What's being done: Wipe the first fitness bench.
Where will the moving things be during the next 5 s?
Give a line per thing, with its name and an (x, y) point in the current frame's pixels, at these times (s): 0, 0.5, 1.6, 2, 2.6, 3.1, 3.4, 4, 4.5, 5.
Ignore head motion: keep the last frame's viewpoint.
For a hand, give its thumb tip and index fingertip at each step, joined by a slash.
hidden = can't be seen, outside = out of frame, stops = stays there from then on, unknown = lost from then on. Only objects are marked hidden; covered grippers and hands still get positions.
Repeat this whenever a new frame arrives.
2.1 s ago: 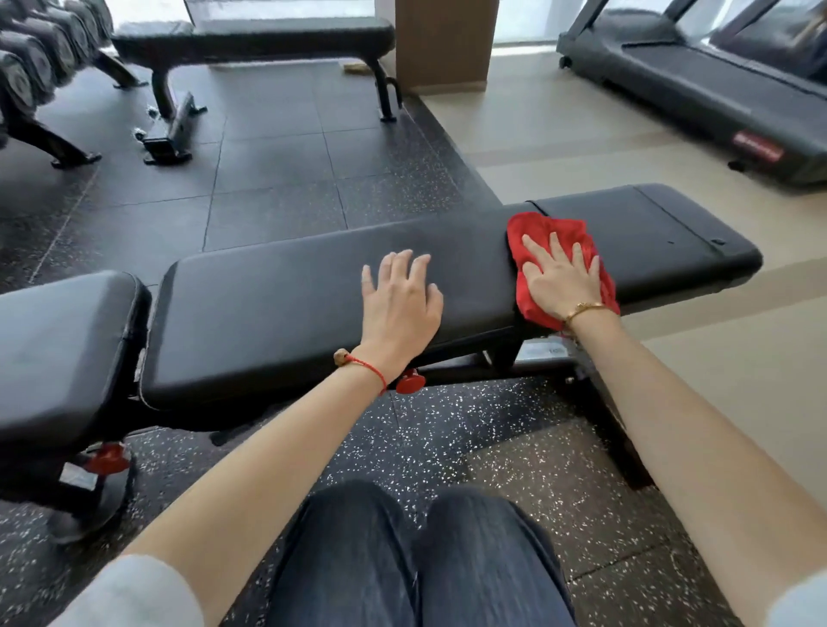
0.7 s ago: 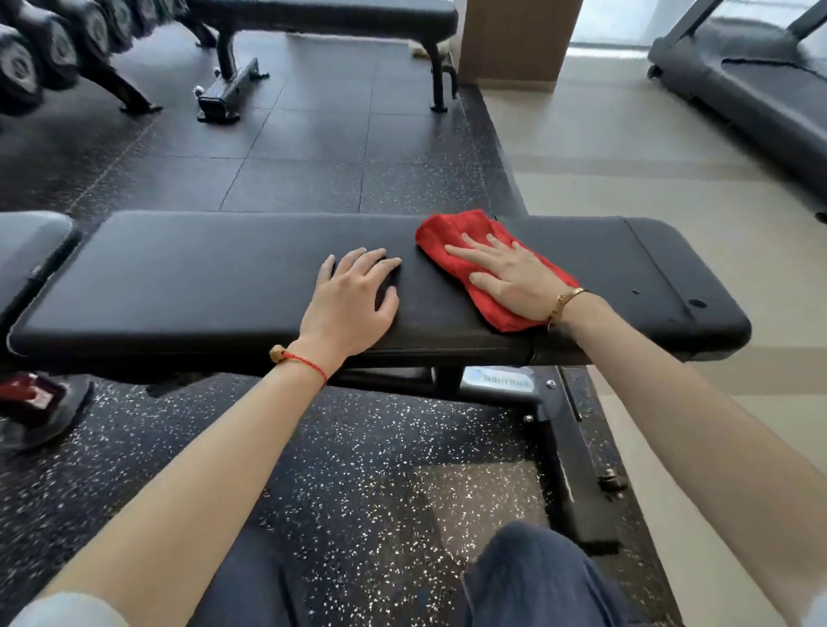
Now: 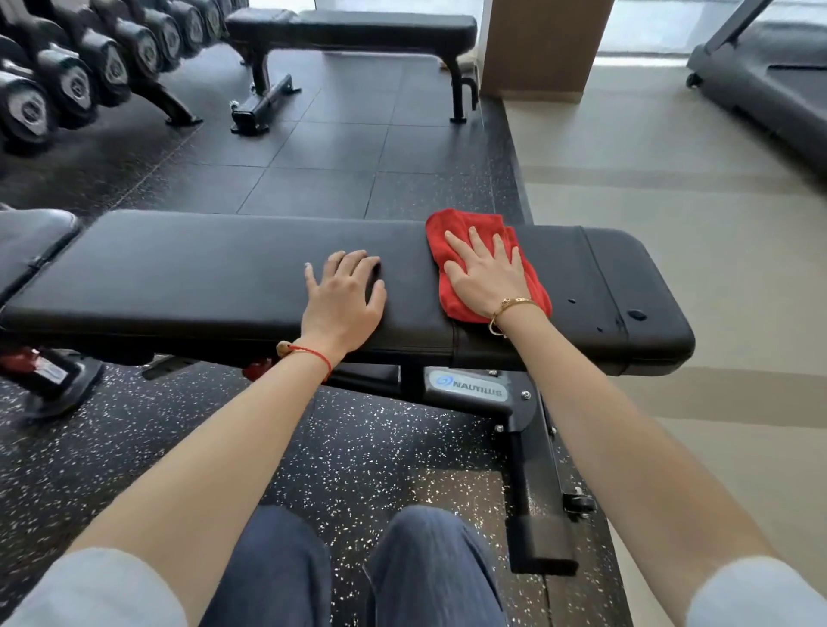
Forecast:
red cleaning cloth: (483, 266) (532, 307) (629, 298) (607, 278) (614, 293) (595, 324) (649, 308) (589, 284) (564, 286) (508, 306)
left hand: (378, 283)/(375, 262) (382, 285)/(376, 260) (446, 293)/(444, 270) (447, 294)/(444, 269) (445, 294)/(442, 267) (447, 296)/(443, 268) (447, 296)/(443, 267) (448, 297)/(442, 270) (425, 304)/(421, 270) (420, 303)/(415, 272)
right hand: (450, 263)/(448, 233) (492, 310)/(493, 268) (590, 293)/(592, 258) (574, 270)/(572, 237) (583, 286)/(579, 252) (561, 322)/(560, 279) (623, 293)/(627, 264) (552, 274)/(542, 240) (524, 282)/(524, 246) (473, 304)/(464, 264)

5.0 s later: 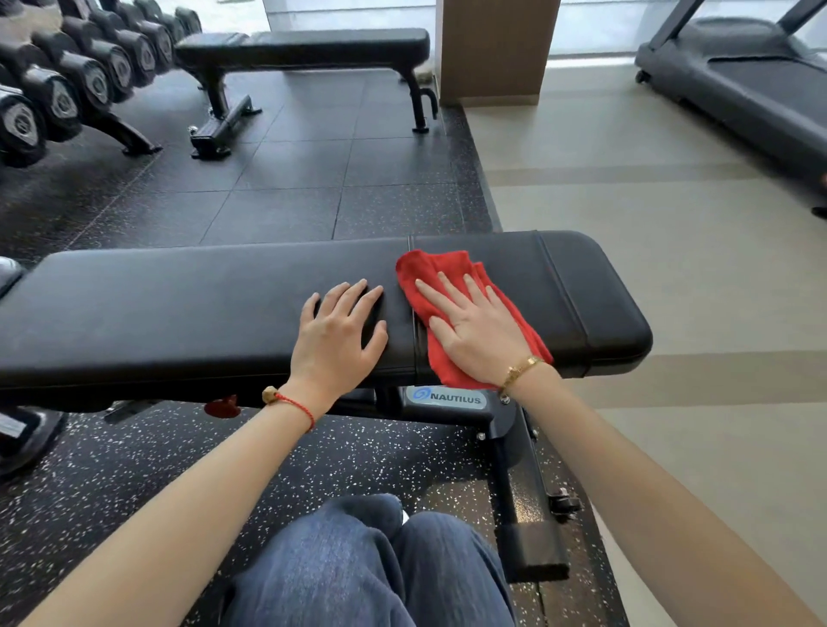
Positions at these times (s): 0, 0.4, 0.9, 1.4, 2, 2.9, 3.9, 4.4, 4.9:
red cleaning cloth: (468, 318) (522, 267) (545, 317) (571, 291) (574, 272) (476, 289) (373, 281) (397, 291) (356, 327)
left hand: (379, 323)/(374, 291) (380, 324)/(375, 293) (379, 323)/(374, 293) (379, 323)/(374, 295) (381, 324)/(375, 295) (378, 323)/(376, 293) (264, 322)/(259, 289) stops
right hand: (433, 318)/(420, 279) (491, 263)/(487, 235) (513, 316)/(510, 274) (539, 283)/(537, 251) (546, 261)/(544, 235) (442, 283)/(434, 254) (336, 277)/(331, 248) (364, 287)/(362, 255) (321, 327)/(313, 287)

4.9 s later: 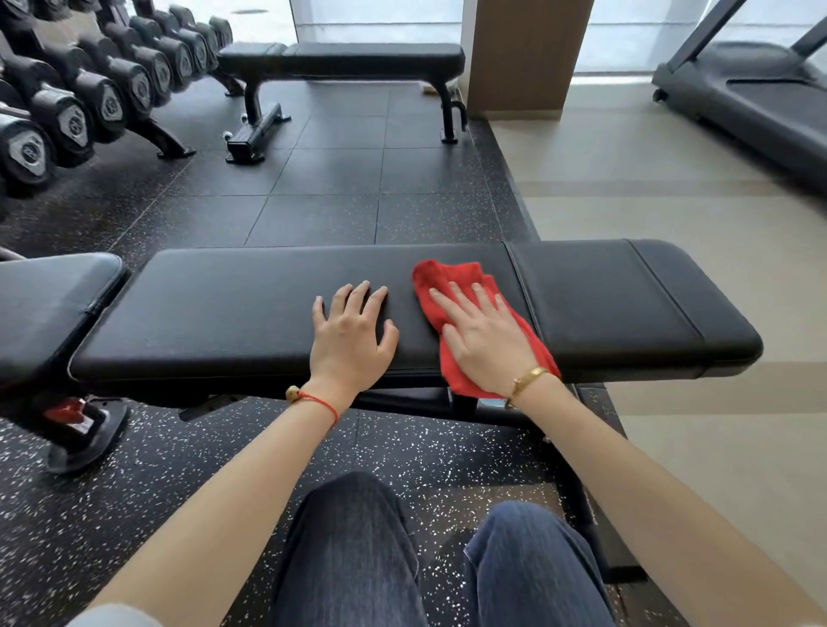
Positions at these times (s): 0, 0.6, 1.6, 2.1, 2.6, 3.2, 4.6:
red cleaning cloth: (481, 327) (543, 308) (629, 322) (622, 279) (698, 317) (646, 270) (442, 324)
left hand: (387, 322)/(379, 291) (450, 325)/(439, 292) (516, 323)/(506, 295) (516, 325)/(507, 295) (516, 325)/(508, 296) (518, 325)/(508, 295) (327, 319)/(320, 288)
right hand: (447, 326)/(436, 288) (515, 304)/(502, 271) (605, 316)/(591, 282) (591, 272)/(580, 246) (677, 305)/(668, 274) (615, 263)/(603, 239) (407, 321)/(394, 287)

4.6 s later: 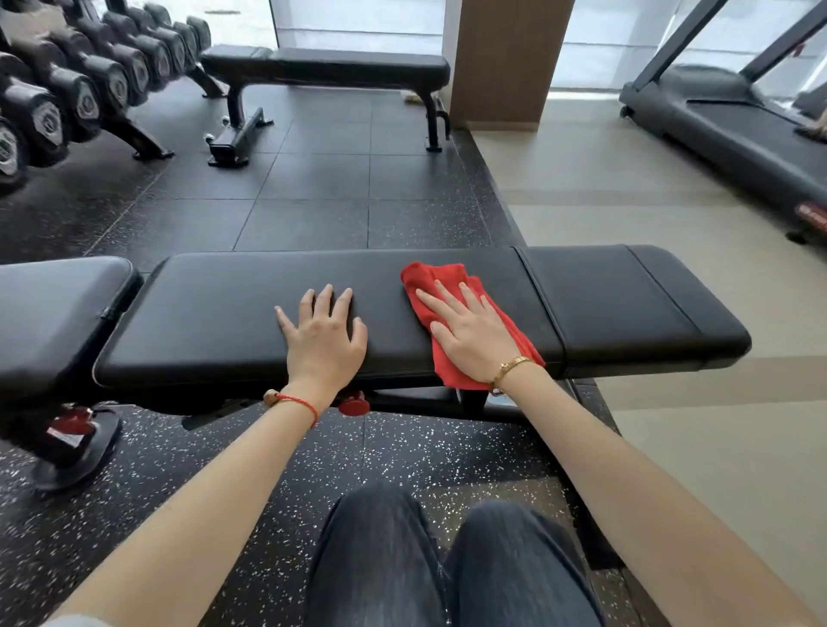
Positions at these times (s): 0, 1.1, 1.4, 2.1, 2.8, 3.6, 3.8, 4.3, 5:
red cleaning cloth: (468, 324) (481, 296) (390, 296) (386, 282) (483, 286) (443, 293) (431, 317) (423, 287) (348, 307)
left hand: (356, 321)/(346, 291) (311, 310)/(298, 286) (298, 308)/(290, 285) (297, 307)/(288, 283) (297, 309)/(290, 285) (297, 310)/(290, 286) (295, 309)/(288, 286) (268, 313)/(262, 291) (260, 313)/(261, 294)
right hand: (435, 322)/(420, 290) (452, 288)/(445, 262) (356, 295)/(344, 267) (352, 283)/(342, 254) (455, 283)/(451, 254) (412, 290)/(403, 259) (402, 316)/(384, 282) (394, 282)/(385, 253) (318, 306)/(300, 275)

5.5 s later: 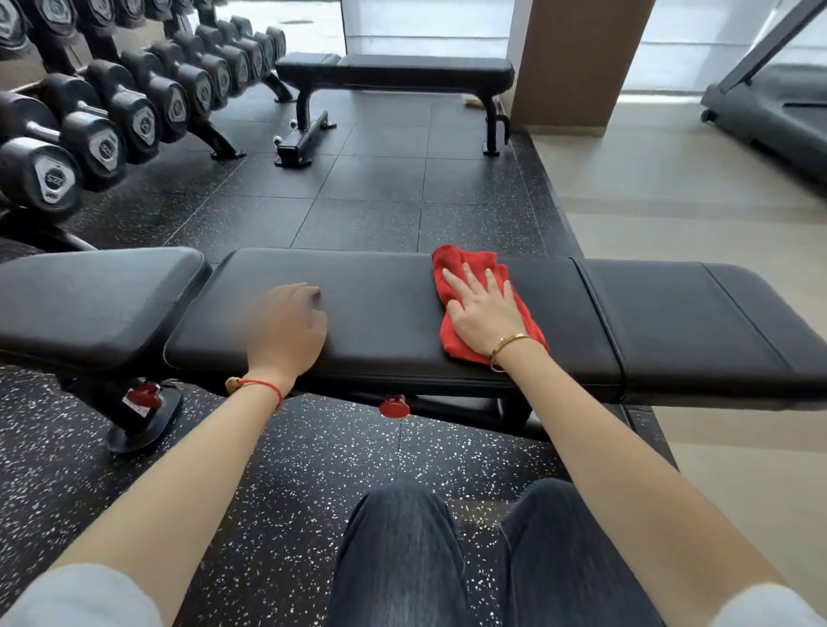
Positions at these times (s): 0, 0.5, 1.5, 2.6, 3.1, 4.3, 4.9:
red cleaning cloth: (483, 304) (568, 328) (638, 316) (623, 313) (761, 327) (581, 330) (588, 342)
left hand: (314, 311)/(315, 293) (427, 317)/(421, 287) (518, 325)/(504, 295) (554, 330)/(543, 300) (557, 331)/(545, 301) (501, 330)/(495, 311) (496, 336)/(492, 313)
right hand: (452, 301)/(446, 269) (541, 320)/(535, 285) (614, 306)/(609, 275) (596, 303)/(581, 272) (738, 313)/(729, 287) (577, 321)/(605, 313) (576, 325)/(591, 321)

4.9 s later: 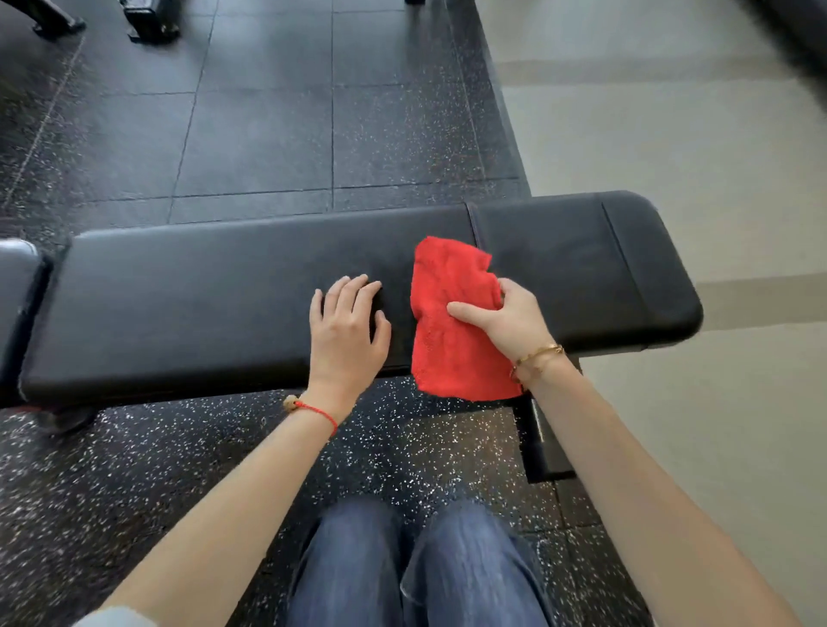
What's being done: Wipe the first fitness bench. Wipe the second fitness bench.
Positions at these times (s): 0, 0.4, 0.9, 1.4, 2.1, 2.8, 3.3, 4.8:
red cleaning cloth: (461, 321) (566, 296) hidden hidden hidden outside outside outside
left hand: (374, 318)/(371, 290) (322, 276)/(336, 238) unknown
right hand: (446, 308)/(468, 293) (538, 258)/(578, 244) unknown

